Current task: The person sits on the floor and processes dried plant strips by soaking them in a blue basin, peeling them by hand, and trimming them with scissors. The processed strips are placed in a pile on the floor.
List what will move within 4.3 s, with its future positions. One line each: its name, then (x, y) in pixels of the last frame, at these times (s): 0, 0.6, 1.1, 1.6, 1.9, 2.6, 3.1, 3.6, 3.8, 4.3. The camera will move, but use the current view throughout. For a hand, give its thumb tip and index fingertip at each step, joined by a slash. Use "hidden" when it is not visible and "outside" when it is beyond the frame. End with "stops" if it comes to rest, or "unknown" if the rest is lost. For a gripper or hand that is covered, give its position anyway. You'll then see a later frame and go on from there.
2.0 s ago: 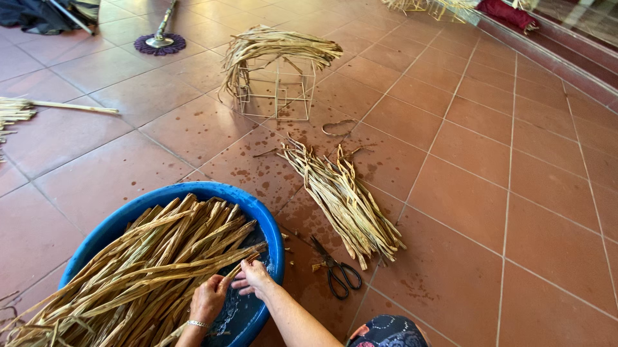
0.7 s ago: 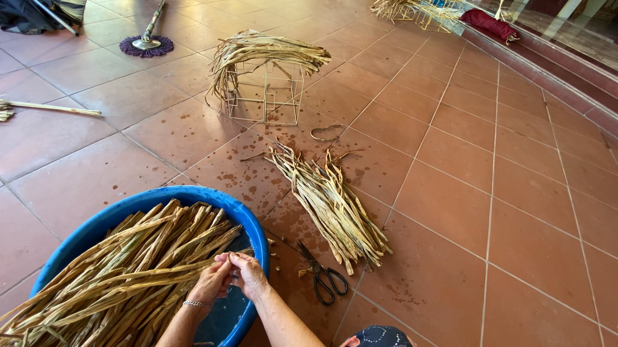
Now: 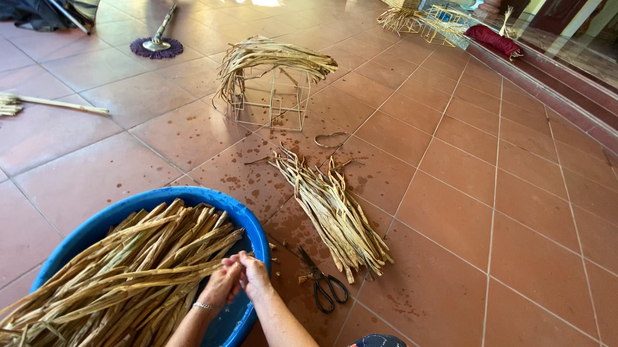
small bunch of dried plant strips: (237, 268) (258, 273) (254, 271) (229, 287) (208, 312) (218, 297) (222, 283) (224, 284) (228, 276) (238, 268)
left hand: (237, 263)/(240, 279) (253, 280)/(248, 289) (234, 292)/(226, 300) outside outside (194, 316)/(191, 313) (216, 268)/(214, 267) (221, 265)/(223, 261) (224, 270)/(226, 265) (236, 274)/(235, 283)
right hand: (243, 251)/(235, 256) (275, 236)/(272, 241) (292, 223)/(287, 226) (311, 215)/(302, 219) (232, 259)/(232, 258) (231, 265)/(236, 272) (222, 265)/(220, 265) (224, 261)/(220, 262) (227, 259)/(225, 263) (247, 247)/(241, 253)

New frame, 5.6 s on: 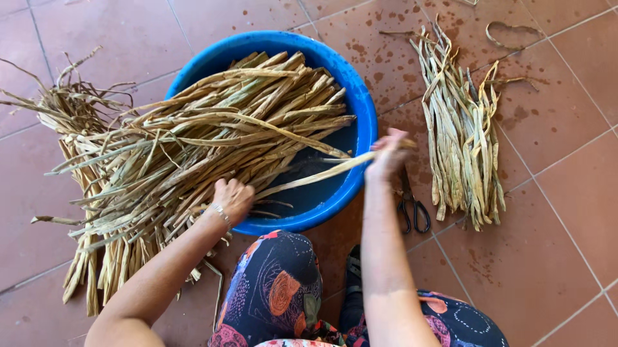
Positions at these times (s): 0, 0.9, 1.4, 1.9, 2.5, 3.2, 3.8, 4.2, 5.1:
large bunch of dried plant strips: (212, 140) (212, 140) (212, 140) (212, 140) (212, 140) (212, 140) (212, 140) (212, 140) (204, 124)
small bunch of dried plant strips: (333, 171) (318, 172) (332, 173) (321, 171) (356, 152) (365, 143) (397, 153) (409, 129) (311, 161)
left hand: (249, 200)/(243, 198) (323, 154)/(321, 158) (340, 157)/(335, 155) (344, 162)/(341, 169) (335, 168)/(334, 167) (317, 166)/(313, 167) (278, 181)/(276, 183) (300, 174)/(303, 169) (132, 136)/(76, 113)
right hand: (403, 133)/(392, 133) (339, 144)/(333, 140) (348, 140)/(338, 137) (354, 136)/(345, 143) (405, 116)/(404, 117) (458, 110)/(446, 110) (534, 133)/(517, 132) (497, 95)/(479, 98) (313, 140)/(311, 144)

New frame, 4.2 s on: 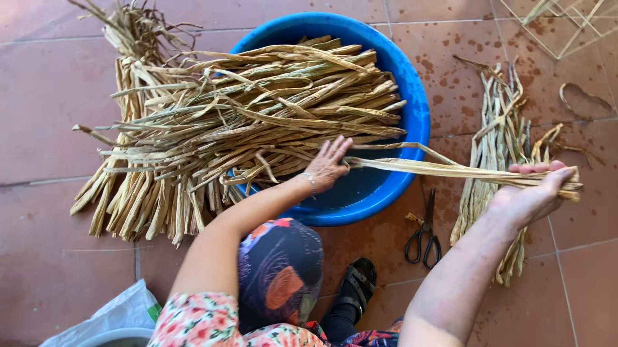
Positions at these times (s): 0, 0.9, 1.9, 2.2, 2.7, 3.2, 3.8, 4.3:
large bunch of dried plant strips: (266, 108) (261, 98) (308, 106) (316, 99) (310, 99) (300, 100) (305, 97) (318, 92)
small bunch of dried plant strips: (464, 173) (353, 168) (371, 167) (337, 172) (333, 175) (308, 169) (299, 173) (307, 168)
left hand: (338, 177)/(343, 173) (201, 87)/(155, 47) (283, 126)/(289, 104) (291, 135)/(294, 119) (273, 140)/(288, 111) (257, 150)/(265, 109) (293, 124)/(276, 89) (296, 115)/(293, 92)
right hand: (572, 173)/(550, 169) (363, 149)/(358, 151) (370, 152)/(369, 155) (331, 161)/(337, 158) (326, 171)/(329, 165) (313, 170)/(306, 160) (306, 181)/(298, 171) (315, 174)/(303, 163)

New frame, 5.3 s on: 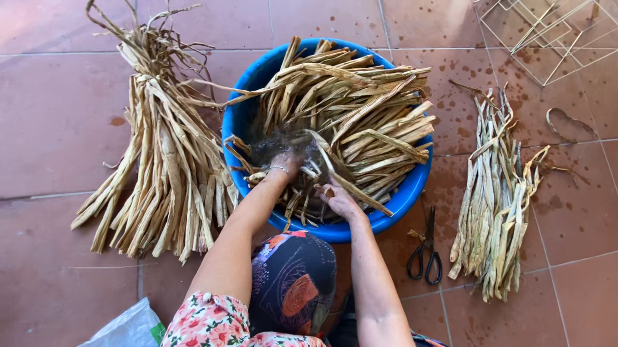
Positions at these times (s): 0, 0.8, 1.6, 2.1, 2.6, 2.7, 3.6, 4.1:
large bunch of dried plant strips: (333, 125) (307, 137) (311, 144) stops
small bunch of dried plant strips: (326, 193) (377, 212) (385, 239) (407, 223) (415, 208) (411, 204) (445, 201) (447, 210)
left hand: (300, 159)/(307, 151) (257, 150)/(269, 127) (389, 200)/(386, 196) (448, 189)/(454, 186) (441, 183)/(442, 184) (436, 179)/(429, 191) (426, 210)/(416, 219) (402, 224)/(391, 222)
right hand: (319, 195)/(320, 192) (398, 184)/(397, 185) (431, 218)/(420, 211) (471, 200)/(458, 182) (462, 187)/(447, 173) (456, 179)/(445, 170) (495, 179)/(494, 182) (508, 217)/(509, 218)

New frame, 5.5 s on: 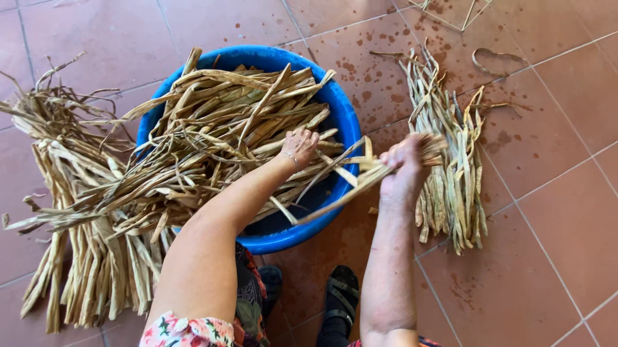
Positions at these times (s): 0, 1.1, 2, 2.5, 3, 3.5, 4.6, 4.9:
small bunch of dried plant strips: (367, 178) (331, 191) (378, 177) (414, 184) (420, 160) (330, 176) (346, 173) (341, 173)
left hand: (312, 151)/(315, 141) (353, 162)/(348, 162) (314, 196)/(308, 195) (269, 190)/(262, 190) (254, 133)/(252, 126) (272, 135)/(274, 130) (350, 143)/(351, 138) (352, 145)/(354, 143)
right hand: (416, 138)/(407, 147) (365, 141)/(348, 138) (451, 163)/(446, 165) (522, 185)/(518, 186) (483, 125)/(483, 128) (348, 128)/(344, 123) (363, 134)/(355, 131) (364, 133)/(352, 132)

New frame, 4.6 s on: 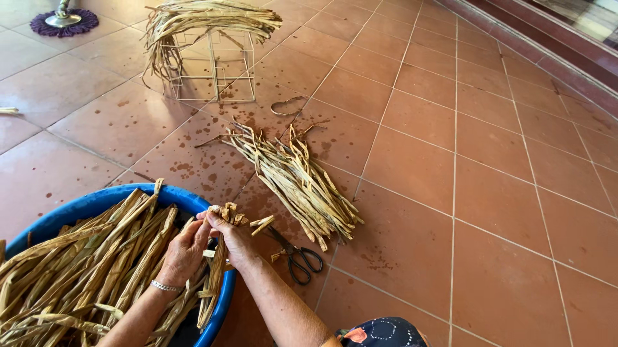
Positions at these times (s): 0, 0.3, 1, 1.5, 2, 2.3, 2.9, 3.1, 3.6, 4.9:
small bunch of dried plant strips: (220, 251) (219, 253) (220, 263) (219, 269) (225, 263) (229, 250) (227, 258) (227, 258) (215, 263) (216, 271)
left hand: (209, 226)/(210, 222) (213, 226)/(216, 223) (219, 229)/(219, 232) (217, 230)/(218, 230) (227, 247)/(223, 246) (219, 243)/(218, 239) (178, 242)/(180, 231) (171, 242)/(173, 224) (187, 244)/(188, 246) (206, 255)/(205, 244)
right hand: (210, 213)/(204, 215) (215, 211)/(207, 217) (223, 210)/(215, 218) (223, 209)/(218, 213) (229, 211)/(229, 214) (238, 201)/(232, 206) (219, 241)/(215, 229) (218, 244)/(216, 244) (211, 241)/(210, 242) (201, 246)/(209, 243)

